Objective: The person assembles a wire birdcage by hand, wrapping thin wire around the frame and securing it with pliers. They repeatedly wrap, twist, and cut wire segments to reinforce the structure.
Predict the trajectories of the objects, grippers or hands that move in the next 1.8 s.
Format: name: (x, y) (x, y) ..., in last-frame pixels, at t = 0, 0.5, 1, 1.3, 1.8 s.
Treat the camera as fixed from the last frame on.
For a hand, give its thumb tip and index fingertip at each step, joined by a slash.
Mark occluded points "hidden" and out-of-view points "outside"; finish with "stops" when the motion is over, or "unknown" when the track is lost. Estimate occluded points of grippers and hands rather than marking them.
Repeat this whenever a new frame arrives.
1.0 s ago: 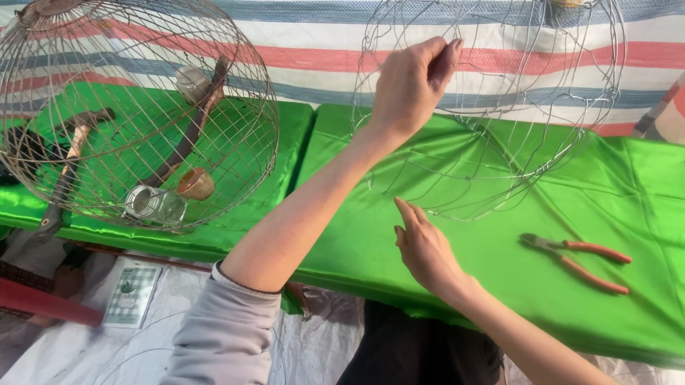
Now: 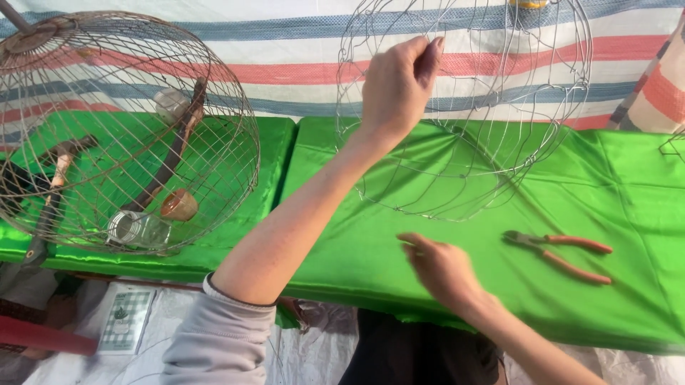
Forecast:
red-handled pliers: (554, 250) (547, 245) (540, 251) (510, 256) (395, 236)
left hand: (438, 45)/(434, 78) (428, 42)/(427, 70) (415, 34)/(415, 62) (426, 20)/(426, 49) (439, 4)/(434, 11)
right hand: (409, 244)/(404, 229) (544, 250)/(549, 237) (559, 261)/(554, 236) (526, 270)/(523, 273) (397, 255)/(397, 234)

